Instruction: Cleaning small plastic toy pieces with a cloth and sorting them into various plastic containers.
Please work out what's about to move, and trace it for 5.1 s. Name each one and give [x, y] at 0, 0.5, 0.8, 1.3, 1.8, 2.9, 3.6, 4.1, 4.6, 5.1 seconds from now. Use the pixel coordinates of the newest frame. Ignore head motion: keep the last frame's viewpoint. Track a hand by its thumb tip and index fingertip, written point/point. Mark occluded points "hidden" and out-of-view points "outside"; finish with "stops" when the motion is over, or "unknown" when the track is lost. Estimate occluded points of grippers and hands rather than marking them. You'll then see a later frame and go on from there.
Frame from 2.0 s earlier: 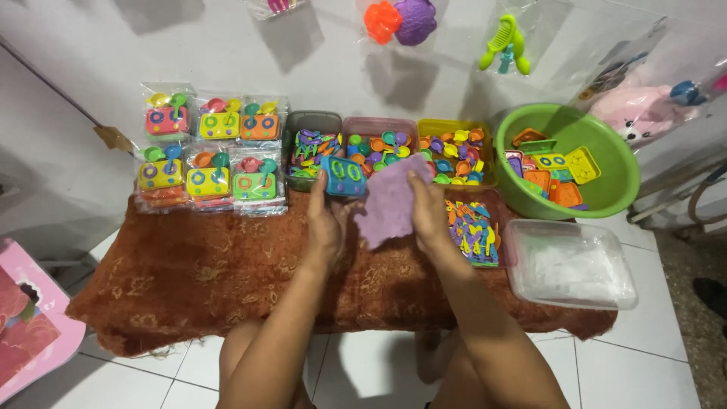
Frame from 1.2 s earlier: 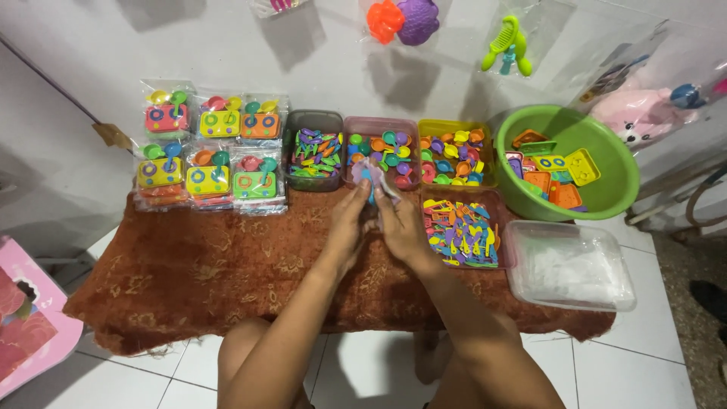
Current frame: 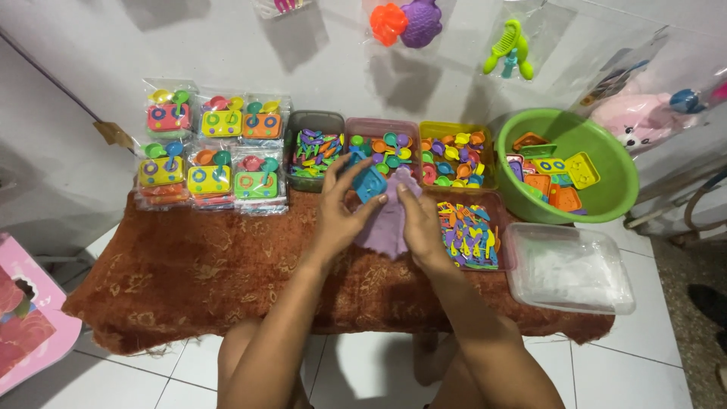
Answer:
blue toy stove: [367, 181] [378, 193] [373, 198] [366, 197] [362, 202] [354, 198] [349, 191] [331, 186] [354, 193] [356, 199]
purple cleaning cloth: [389, 218] [394, 229] [397, 217] [386, 197] [376, 192] [368, 186] [378, 186] [360, 195] [381, 184] [381, 189]
left hand: [387, 198]/[372, 158] [387, 224]/[399, 192] [387, 221]/[384, 182] [355, 174]/[376, 186] [350, 177]/[366, 187] [332, 185]/[347, 191] [326, 187]/[343, 163] [301, 190]/[316, 167] [337, 191]/[349, 164] [349, 193]/[349, 161]
right hand: [399, 184]/[386, 208] [401, 187]/[389, 200] [409, 173]/[398, 187] [376, 187]/[361, 174] [370, 193]/[362, 181] [372, 191]/[363, 177] [372, 188]/[365, 205] [352, 207]/[349, 188] [377, 188]/[379, 211] [378, 196]/[369, 171]

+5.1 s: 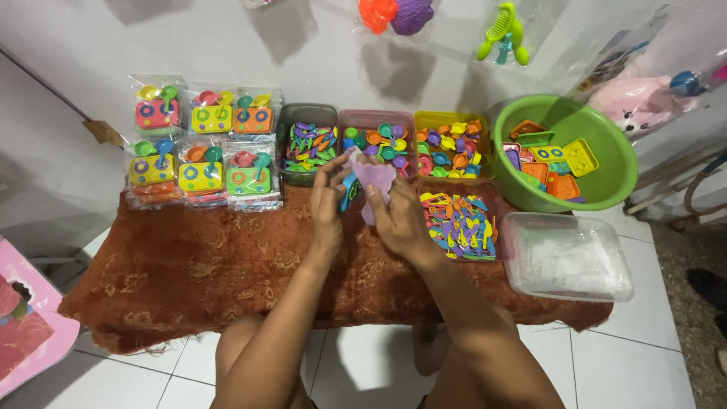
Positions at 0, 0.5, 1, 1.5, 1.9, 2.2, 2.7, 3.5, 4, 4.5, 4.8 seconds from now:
blue toy stove: [349, 193] [352, 192] [345, 178] [372, 192] [369, 181] [363, 180] [367, 180] [352, 186] [346, 187] [342, 169] [332, 173]
purple cleaning cloth: [374, 183] [369, 184] [375, 189] [384, 171] [394, 172] [381, 175] [395, 174] [375, 176] [368, 182] [384, 178] [396, 177]
left hand: [342, 187]/[341, 154] [352, 186]/[342, 157] [368, 198]/[340, 154] [379, 216]/[376, 161] [379, 203]/[360, 154] [358, 197]/[360, 156] [363, 198]/[353, 154] [371, 200]/[374, 173] [361, 206]/[362, 192] [340, 167]/[328, 142] [313, 156]/[324, 166]
right hand: [370, 190]/[361, 164] [365, 192]/[375, 219] [374, 191]/[377, 226] [375, 186]/[389, 209] [374, 175]/[384, 194] [369, 187]/[380, 205] [381, 181]/[389, 181] [371, 180]/[364, 216] [349, 185]/[345, 190] [385, 161]/[380, 183] [425, 147]/[403, 162]

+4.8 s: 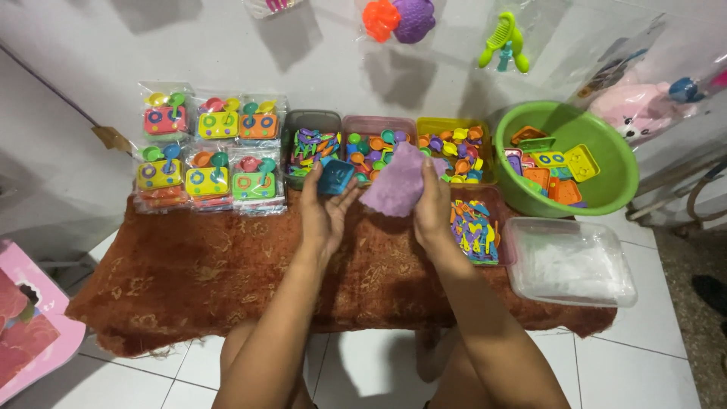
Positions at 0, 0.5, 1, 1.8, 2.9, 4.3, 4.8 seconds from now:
blue toy stove: [335, 178] [335, 182] [339, 181] [335, 179] [357, 190] stops
purple cleaning cloth: [398, 182] [360, 188] [383, 193] [416, 176] [374, 191] [379, 208] [370, 208]
left hand: [316, 162]/[327, 171] [314, 175]/[339, 165] [320, 172]/[337, 173] [323, 175]/[338, 176] [342, 176]/[357, 174] [337, 180]/[360, 175] [352, 176]/[374, 178]
right hand: [427, 153]/[405, 168] [355, 200]/[344, 187] [400, 154]/[382, 170] [427, 153]/[424, 174] [380, 194]/[369, 187] [379, 201]/[370, 197] [366, 204]/[359, 200]

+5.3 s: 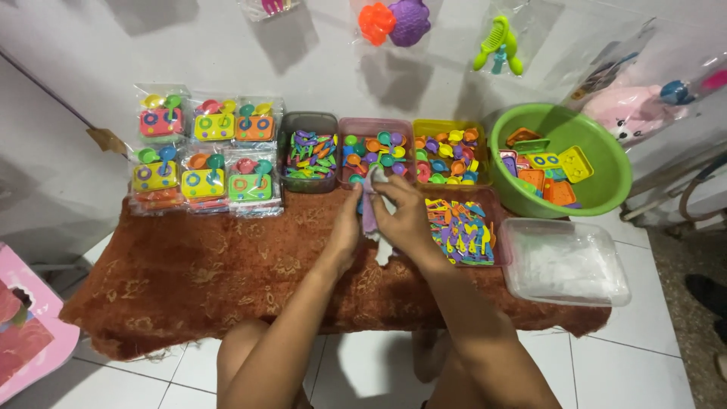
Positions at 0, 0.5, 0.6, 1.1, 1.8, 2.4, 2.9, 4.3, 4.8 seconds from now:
blue toy stove: [361, 200] [355, 193] [358, 193] [359, 192] [360, 199] [364, 190] [367, 191] [336, 209] [336, 201]
purple cleaning cloth: [375, 211] [369, 203] [370, 201] [384, 208] [376, 203] [380, 207] [384, 199] [356, 229] [356, 239]
left hand: [356, 180]/[371, 191] [351, 169]/[368, 189] [354, 179]/[369, 201] [346, 172]/[368, 177] [354, 175]/[373, 190] [363, 184]/[376, 158] [358, 191]/[375, 168] [344, 165]/[354, 200] [334, 158]/[356, 173]
right hand: [374, 198]/[367, 192] [367, 202]/[361, 197] [371, 194]/[365, 190] [381, 190]/[379, 183] [376, 192]/[373, 188] [381, 196]/[379, 188] [381, 190]/[377, 185] [359, 231]/[349, 225] [358, 235]/[346, 227]

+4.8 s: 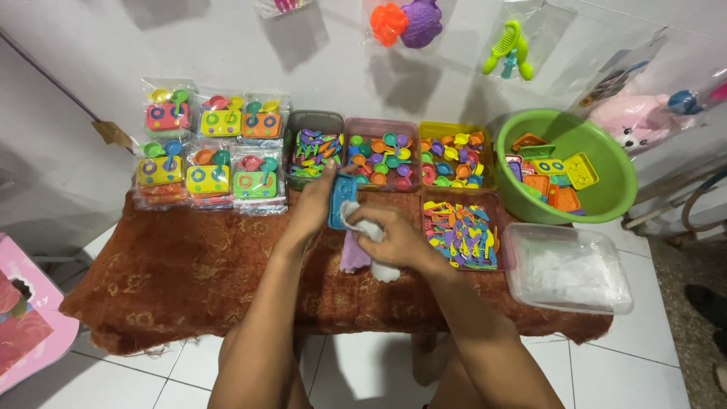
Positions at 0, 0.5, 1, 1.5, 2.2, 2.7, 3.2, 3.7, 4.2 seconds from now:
blue toy stove: [342, 202] [343, 189] [343, 194] [349, 192] [352, 204] [359, 202] [367, 220] [356, 204] [339, 189]
purple cleaning cloth: [360, 241] [354, 224] [358, 224] [356, 234] [363, 218] [359, 224] [378, 210] [384, 212] [343, 225]
left hand: [341, 160]/[362, 175] [324, 163]/[351, 153] [320, 164]/[349, 155] [328, 166]/[359, 162] [347, 163]/[371, 179] [351, 164]/[372, 190] [370, 171]/[385, 199] [346, 159]/[366, 188] [316, 163]/[346, 173]
right hand: [363, 237]/[351, 228] [355, 225]/[347, 209] [361, 226]/[352, 210] [355, 229]/[345, 220] [367, 218]/[354, 209] [365, 225]/[353, 219] [385, 204]/[372, 196] [391, 206]/[382, 194] [341, 236]/[336, 223]

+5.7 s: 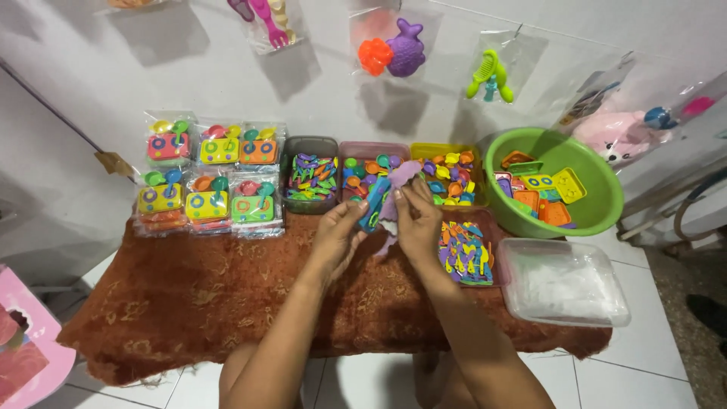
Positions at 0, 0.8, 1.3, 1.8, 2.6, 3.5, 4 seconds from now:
blue toy stove: [375, 204] [373, 209] [376, 206] [356, 199] [344, 200] [360, 206] [364, 209]
purple cleaning cloth: [395, 199] [389, 194] [389, 199] [372, 206] [372, 211] [370, 210] [377, 204]
left hand: [363, 205]/[364, 208] [380, 232]/[377, 190] [380, 229]/[374, 187] [355, 197]/[345, 173] [323, 184]/[346, 189] [357, 202]/[354, 184] [364, 200]/[346, 176]
right hand: [397, 197]/[397, 187] [386, 197]/[382, 222] [394, 185]/[384, 196] [370, 212]/[370, 237] [365, 214]/[370, 244] [362, 210]/[353, 228] [379, 203]/[374, 237]

